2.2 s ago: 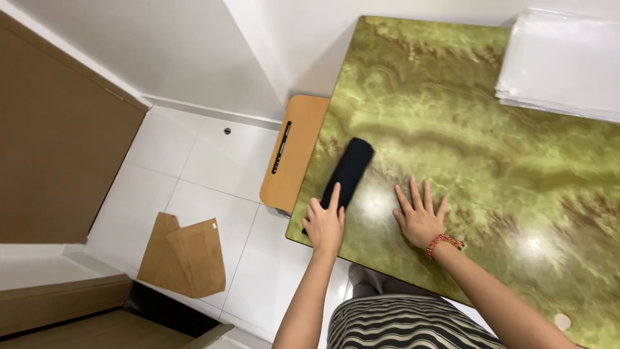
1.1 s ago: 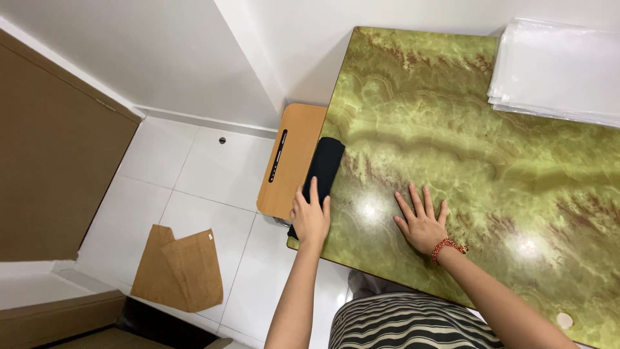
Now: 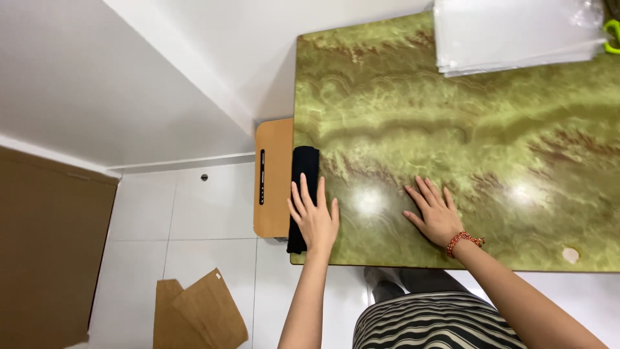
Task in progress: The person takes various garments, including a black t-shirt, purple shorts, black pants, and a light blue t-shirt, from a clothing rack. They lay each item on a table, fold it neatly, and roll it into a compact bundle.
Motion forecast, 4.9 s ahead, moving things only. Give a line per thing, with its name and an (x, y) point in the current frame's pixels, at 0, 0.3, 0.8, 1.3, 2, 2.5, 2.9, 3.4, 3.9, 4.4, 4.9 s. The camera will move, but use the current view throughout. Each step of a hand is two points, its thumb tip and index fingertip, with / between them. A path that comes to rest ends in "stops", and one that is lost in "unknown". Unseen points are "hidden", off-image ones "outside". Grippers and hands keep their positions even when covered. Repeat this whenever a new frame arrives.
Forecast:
rolled black t-shirt: (303, 199) (305, 195) (317, 197) (319, 196) (315, 198) hidden hidden hidden hidden hidden hidden
left hand: (333, 199)/(322, 178) (298, 191)/(282, 190) (318, 195)/(301, 197) (310, 190)/(296, 190) (409, 225)/(398, 201) (562, 222)/(564, 187) outside unknown
right hand: (404, 211)/(405, 187) (425, 219)/(427, 194) (427, 220)/(427, 194) (429, 218)/(429, 192) (427, 218)/(437, 195) outside outside unknown

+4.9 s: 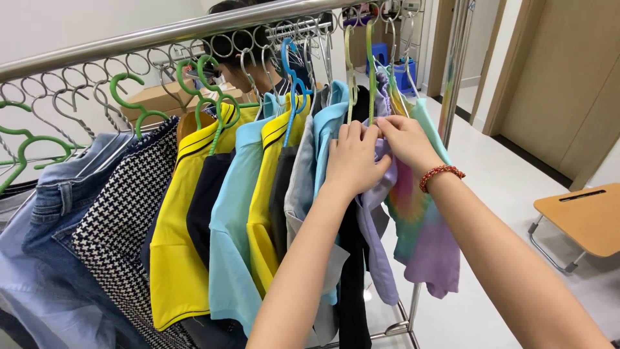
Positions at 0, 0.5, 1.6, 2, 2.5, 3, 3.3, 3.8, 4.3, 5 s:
light purple shorts: (376, 206) (377, 212) (368, 255) (350, 330) outside outside outside outside outside outside
green plastic hanger: (371, 82) (373, 93) (395, 126) (388, 144) (370, 173) (355, 196) hidden hidden hidden hidden
left hand: (386, 159)/(375, 143) (383, 171)/(376, 161) (358, 211)/(350, 216) (341, 222)/(343, 217) (325, 289)/(330, 293) (323, 344)/(329, 343) outside outside outside outside
right hand: (376, 122)/(372, 126) (365, 128)/(366, 136) (439, 100)/(408, 84) (413, 163)/(398, 142) (381, 338)/(370, 303) outside outside/(474, 345) (519, 346)/(529, 346) outside outside

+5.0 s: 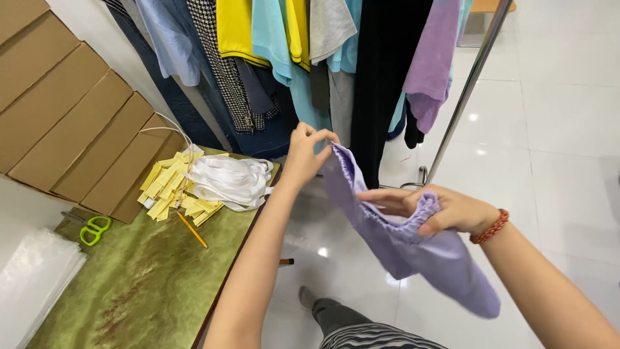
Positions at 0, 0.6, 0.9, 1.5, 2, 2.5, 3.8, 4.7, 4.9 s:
light purple shorts: (407, 238) (365, 248) (345, 220) (268, 273) outside outside (141, 343) (133, 339) (123, 341)
left hand: (332, 149)/(337, 142) (342, 196)/(351, 146) (334, 189)/(358, 177) (232, 262)/(218, 232) outside outside outside outside outside
right hand: (416, 236)/(426, 224) (366, 213)/(377, 213) (361, 190)/(365, 183) (258, 230)/(247, 211) (50, 313)/(30, 293) (133, 340)/(111, 344) outside outside/(83, 348) outside

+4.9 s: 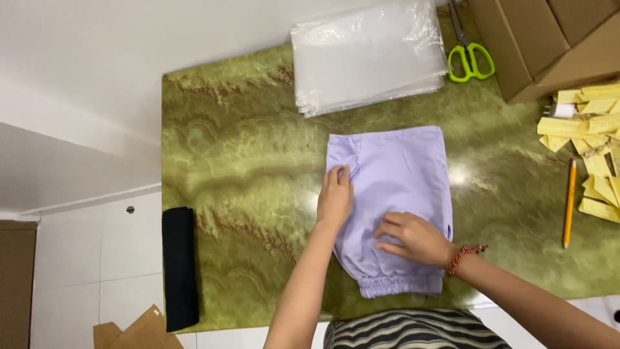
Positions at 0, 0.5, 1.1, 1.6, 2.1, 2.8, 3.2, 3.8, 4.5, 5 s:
light purple shorts: (390, 208) (388, 208) (384, 198) (384, 199) (382, 184) (384, 179) (388, 189) (391, 200) (373, 197) (373, 182)
left hand: (350, 185)/(348, 168) (364, 229)/(353, 185) (381, 255)/(358, 219) (375, 244)/(363, 208) (368, 226)/(354, 215) (354, 205)/(348, 204) (360, 222)/(345, 220) (347, 210)/(332, 202) (332, 181)/(322, 186) (337, 166)/(322, 168)
right hand: (377, 246)/(376, 238) (399, 280)/(382, 268) (397, 238)/(394, 223) (402, 259)/(394, 247) (393, 206)/(390, 206) (410, 219)/(397, 201) (399, 208)/(403, 200) (405, 228)/(399, 208) (383, 208)/(391, 196) (381, 169)/(393, 172)

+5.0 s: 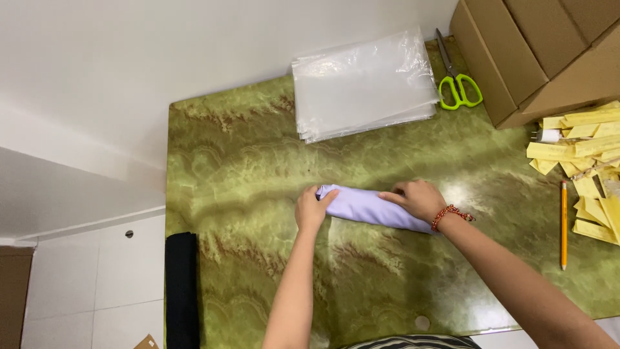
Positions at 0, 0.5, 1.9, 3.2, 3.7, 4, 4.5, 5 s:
light purple shorts: (374, 208) (385, 209) (564, 229) (553, 220) stops
left hand: (337, 193)/(322, 194) (314, 190)/(310, 192) (378, 255)/(367, 228) outside unknown
right hand: (381, 195)/(393, 198) (383, 231)/(373, 201) (503, 233)/(522, 204) outside unknown

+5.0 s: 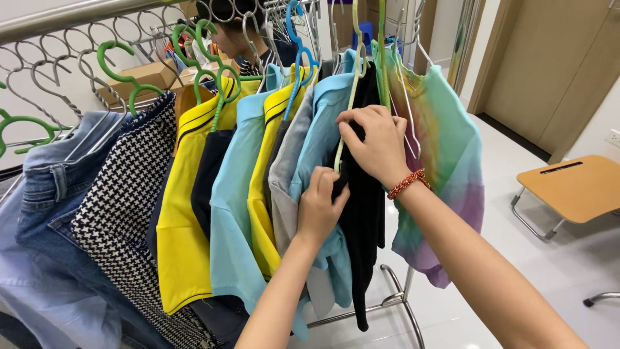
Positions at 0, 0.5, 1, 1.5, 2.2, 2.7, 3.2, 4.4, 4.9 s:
black drawstring pants: (362, 208) (360, 238) (352, 263) (368, 301) outside outside outside outside outside
pale yellow-green plastic hanger: (351, 102) (399, 93) (360, 144) (360, 144) hidden hidden hidden hidden hidden
left hand: (345, 180)/(338, 182) (337, 178)/(333, 171) (345, 195)/(338, 194) (395, 262)/(399, 253) outside outside outside outside outside
right hand: (342, 125)/(339, 121) (444, 50)/(385, 61) (392, 172)/(393, 149) (388, 284)/(376, 250) outside outside outside outside outside

